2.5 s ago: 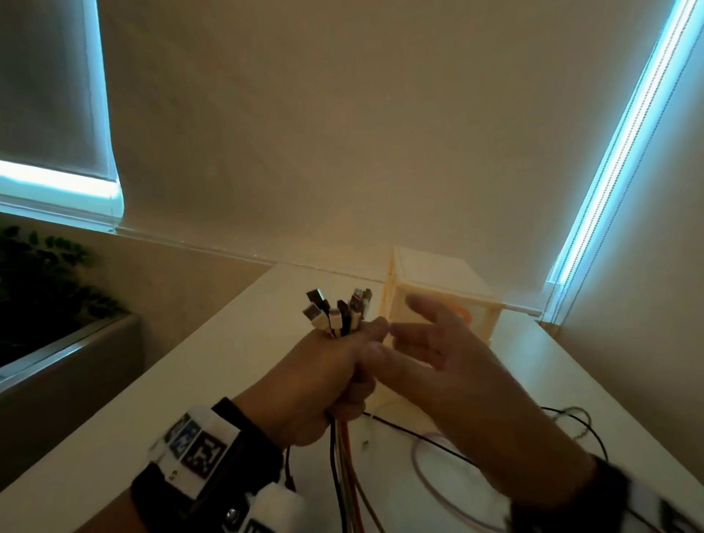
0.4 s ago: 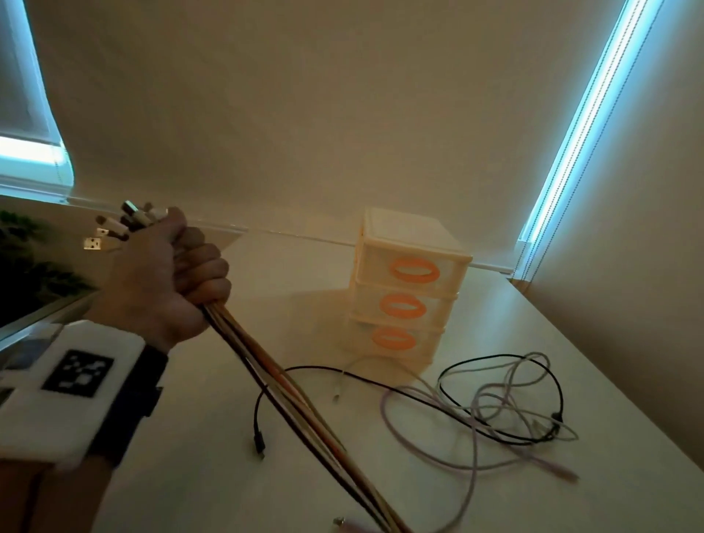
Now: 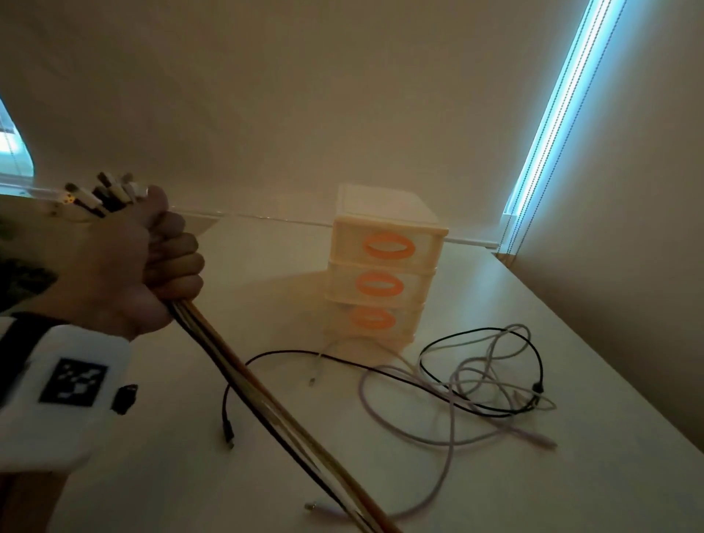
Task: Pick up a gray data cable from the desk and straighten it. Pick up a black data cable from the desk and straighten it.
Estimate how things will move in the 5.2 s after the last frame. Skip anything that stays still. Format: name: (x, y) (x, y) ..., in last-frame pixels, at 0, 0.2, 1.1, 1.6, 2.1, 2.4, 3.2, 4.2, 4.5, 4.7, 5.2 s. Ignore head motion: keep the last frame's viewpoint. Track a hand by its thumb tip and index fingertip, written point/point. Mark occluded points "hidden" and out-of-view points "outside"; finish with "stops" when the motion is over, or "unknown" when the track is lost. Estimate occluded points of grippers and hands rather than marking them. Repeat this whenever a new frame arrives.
bundle of data cables: hidden hidden hidden hidden (232, 296) (236, 294) (235, 294) (237, 357) (256, 381) (260, 379) (263, 368)
black data cable: (462, 404) (462, 404) (462, 404) (462, 404) (462, 404) (454, 401) (471, 404) (449, 361) (433, 365) (429, 365) (420, 349)

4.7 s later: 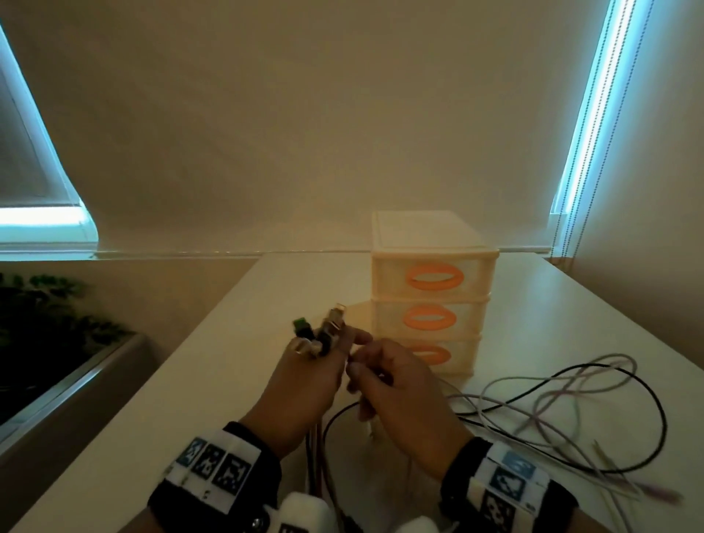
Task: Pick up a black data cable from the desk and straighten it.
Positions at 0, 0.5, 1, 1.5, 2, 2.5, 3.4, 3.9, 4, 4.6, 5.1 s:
bundle of data cables: (315, 440) (317, 424) (315, 408) (315, 387) (331, 412) (278, 379) (299, 388) (303, 395) (297, 394) (314, 395) (301, 404)
black data cable: (500, 412) (488, 394) (489, 396) (496, 393) (486, 397) (379, 362) (361, 378) (368, 379) (370, 374) (348, 369) (337, 366)
left hand: (347, 324)/(365, 350) (342, 331)/(363, 346) (313, 309)/(331, 331) (302, 309)/(362, 341) (345, 332)/(373, 328) (261, 288)/(275, 301) (285, 298)/(289, 322) (295, 303)/(297, 329) (289, 300)/(290, 325) (315, 301)/(321, 335) (293, 303)/(295, 328)
right hand: (354, 363)/(348, 366) (377, 365)/(365, 378) (380, 365)/(368, 377) (387, 359)/(373, 373) (369, 375)/(357, 390) (391, 366)/(386, 388) (376, 387)/(376, 401) (400, 381)/(406, 401) (410, 383)/(424, 403) (363, 392)/(354, 402) (404, 388)/(405, 409)

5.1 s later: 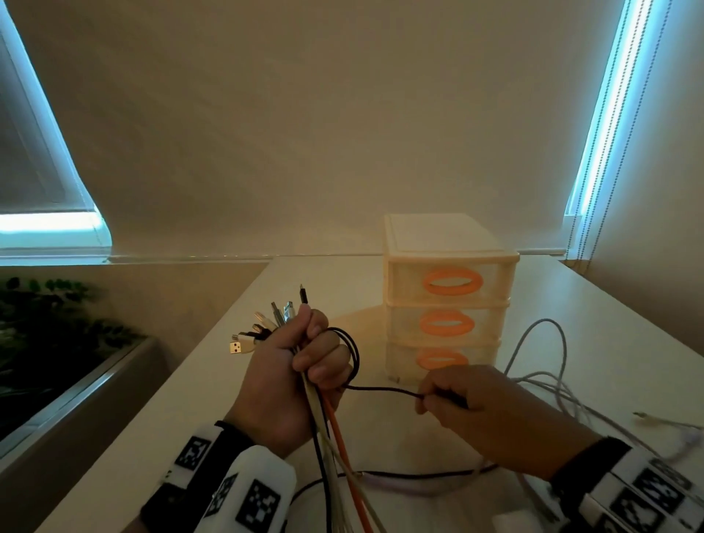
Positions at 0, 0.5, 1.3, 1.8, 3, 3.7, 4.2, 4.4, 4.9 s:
bundle of data cables: (319, 412) (353, 437) (312, 416) (326, 433) (317, 446) (335, 415) (323, 407) (325, 407) (319, 435)
black data cable: (354, 374) (393, 433) (343, 366) (377, 401) (378, 417) (371, 377) (357, 367) (360, 367) (373, 393)
light purple cable: (561, 390) (561, 390) (561, 390) (561, 390) (561, 390) (561, 390) (492, 367) (573, 410) (573, 410)
left hand: (309, 309)/(313, 335) (404, 374)/(386, 412) (304, 302)/(303, 328) (354, 327)/(344, 362) (372, 347)/(352, 379) (323, 318)/(332, 349) (306, 312)/(312, 342) (310, 311)/(316, 342) (352, 323)/(337, 362)
right hand: (423, 396)/(425, 418) (428, 347)/(441, 369) (422, 396)/(430, 421) (444, 348)/(463, 384) (424, 377)/(459, 394) (407, 406)/(400, 409) (485, 380)/(452, 350) (424, 385)/(409, 365) (385, 404)/(393, 405)

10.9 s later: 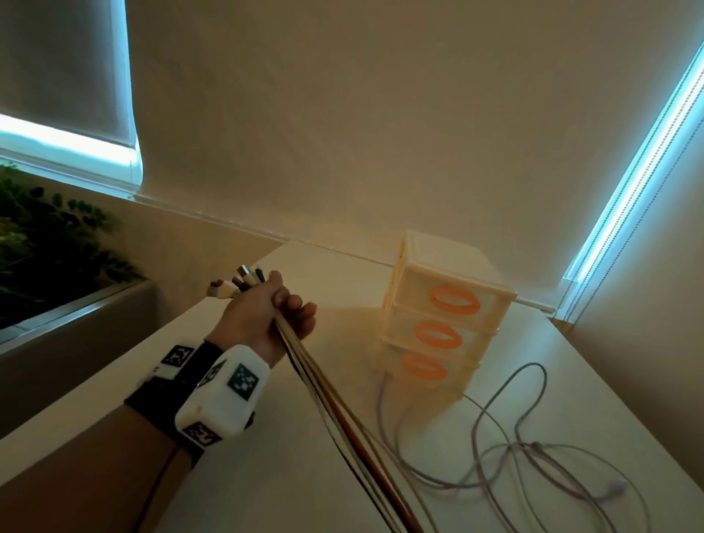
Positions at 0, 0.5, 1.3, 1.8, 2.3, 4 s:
bundle of data cables: hidden hidden (310, 411) (317, 404) (321, 391) hidden

